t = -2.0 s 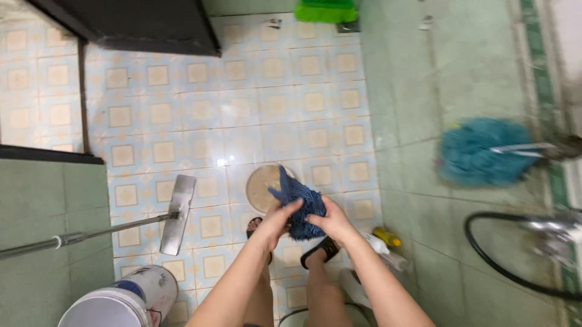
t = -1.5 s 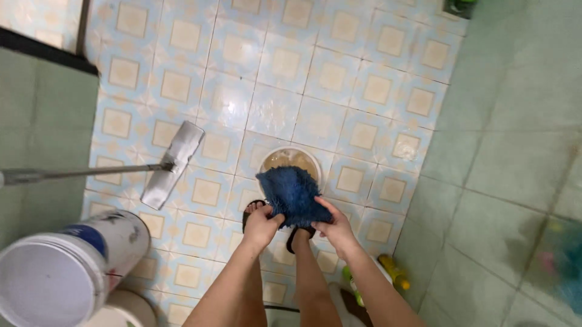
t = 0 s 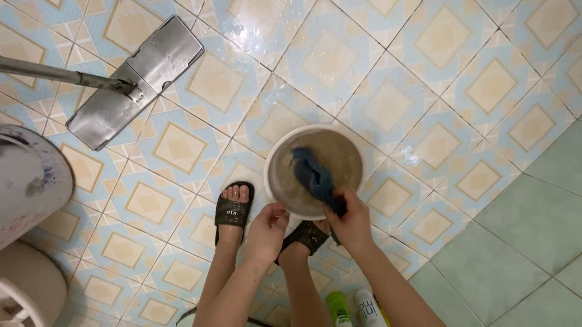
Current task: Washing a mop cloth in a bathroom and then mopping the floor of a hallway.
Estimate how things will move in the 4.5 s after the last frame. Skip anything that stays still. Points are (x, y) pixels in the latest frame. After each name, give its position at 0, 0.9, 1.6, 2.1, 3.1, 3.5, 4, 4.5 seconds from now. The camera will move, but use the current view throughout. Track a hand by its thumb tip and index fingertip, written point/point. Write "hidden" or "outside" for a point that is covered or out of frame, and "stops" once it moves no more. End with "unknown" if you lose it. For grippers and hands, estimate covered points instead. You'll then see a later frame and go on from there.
blue shaggy mop cloth: (316, 180) (319, 177) (317, 161) (327, 187) (339, 220) outside hidden hidden
left hand: (285, 215)/(283, 207) (277, 215)/(277, 208) (276, 219)/(275, 213) (285, 231)/(286, 220) (300, 231)/(293, 223) outside unknown
right hand: (322, 206)/(336, 198) (333, 205)/(341, 200) (316, 179)/(328, 172) (336, 219)/(349, 217) (356, 261)/(365, 250) outside unknown

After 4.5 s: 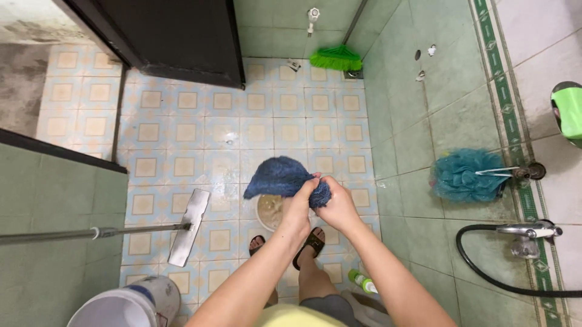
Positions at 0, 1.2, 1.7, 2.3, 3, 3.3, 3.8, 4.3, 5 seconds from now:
blue shaggy mop cloth: (286, 180) (289, 191) (274, 206) (278, 211) (284, 216) (297, 212) (299, 219) (176, 235) outside
metal flat mop with long handle: (100, 233) (100, 233) (100, 233) (100, 233) (100, 233) (100, 233) (100, 233) (100, 233) (58, 209)
left hand: (315, 180)/(316, 177) (287, 175)/(309, 173) (299, 216)/(293, 213) (296, 225)/(271, 192) (309, 222)/(293, 198) (322, 216)/(300, 199) (322, 225)/(291, 204) (197, 230)/(159, 220) outside
right hand: (312, 200)/(318, 180) (344, 162)/(291, 159) (269, 180)/(279, 164) (274, 187)/(285, 183) (267, 183)/(280, 184) (285, 178)/(291, 182) (282, 158)/(285, 178) (203, 166)/(195, 164) outside

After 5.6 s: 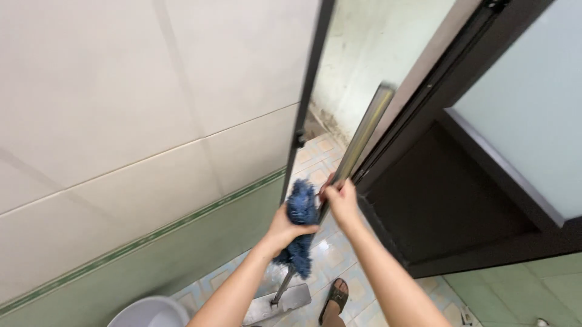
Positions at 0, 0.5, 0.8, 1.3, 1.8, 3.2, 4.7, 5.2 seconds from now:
blue shaggy mop cloth: (299, 223) (397, 77) (364, 24) outside outside outside outside outside
metal flat mop with long handle: (327, 202) (379, 77) (349, 25) outside outside outside outside outside
left hand: (316, 229)/(304, 208) (414, 74)/(395, 64) (375, 21)/(362, 15) outside outside outside outside outside
right hand: (328, 190)/(328, 185) (408, 39)/(408, 31) outside outside outside outside outside outside

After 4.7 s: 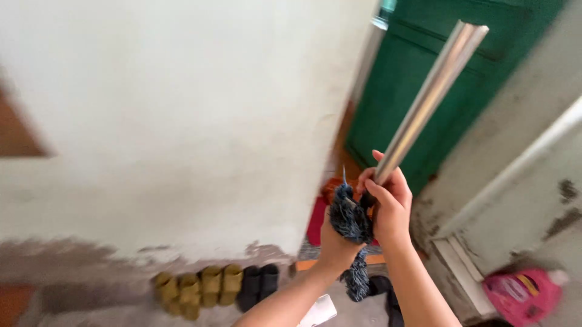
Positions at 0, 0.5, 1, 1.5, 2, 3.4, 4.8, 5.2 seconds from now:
blue shaggy mop cloth: (351, 229) (436, 97) (416, 40) outside outside outside outside outside
metal flat mop with long handle: (376, 184) (444, 80) (405, 55) (387, 22) (357, 9) outside outside outside
left hand: (371, 236)/(350, 209) (443, 101)/(431, 90) (422, 39)/(416, 39) (377, 4)/(370, 5) outside outside (302, 4)/(299, 4) (316, 4)/(315, 5)
right hand: (370, 185)/(375, 155) (452, 78)/(452, 66) (405, 75)/(400, 72) (380, 19)/(378, 22) (353, 4)/(351, 7) outside outside outside

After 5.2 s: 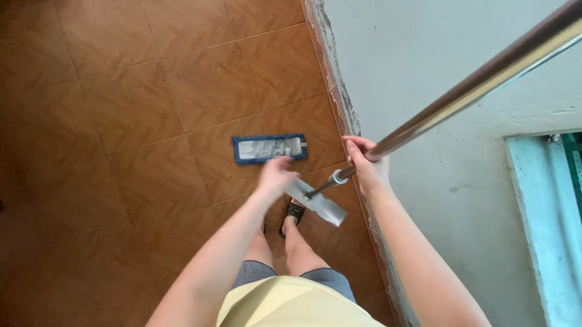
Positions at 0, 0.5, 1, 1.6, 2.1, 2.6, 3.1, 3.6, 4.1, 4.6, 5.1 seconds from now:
metal flat mop with long handle: (355, 168) (326, 151) (370, 157) (391, 221) (366, 307) outside outside (285, 313) (250, 325) outside outside
left hand: (297, 175)/(290, 159) (324, 161)/(314, 151) (360, 167)/(374, 142) (306, 198)/(307, 190) (234, 233)/(243, 201) (187, 266)/(194, 218) (156, 272)/(153, 223) (190, 240)/(185, 194) (144, 256)/(142, 212) (165, 249)/(170, 217) (203, 257)/(207, 221)
right hand: (348, 143)/(346, 139) (342, 126)/(342, 105) (332, 152)/(330, 141) (311, 197)/(316, 184) (326, 267)/(317, 262) outside/(283, 324) (257, 326)/(252, 318) (283, 304)/(278, 295) (253, 315)/(248, 304) outside outside

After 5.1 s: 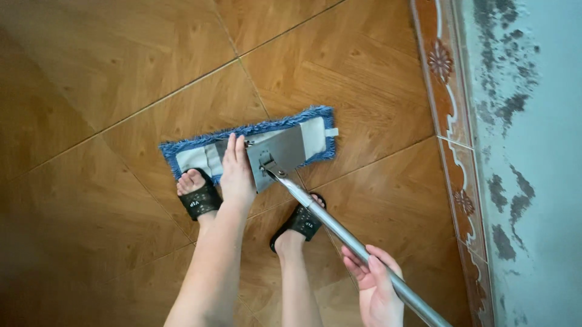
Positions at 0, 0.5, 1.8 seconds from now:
metal flat mop with long handle: (332, 224) (350, 215) (342, 185)
left hand: (244, 170)/(241, 138) (250, 195)/(238, 152) (323, 189)/(327, 192)
right hand: (374, 262)/(368, 250) (368, 227)/(362, 218) (331, 177)/(334, 182)

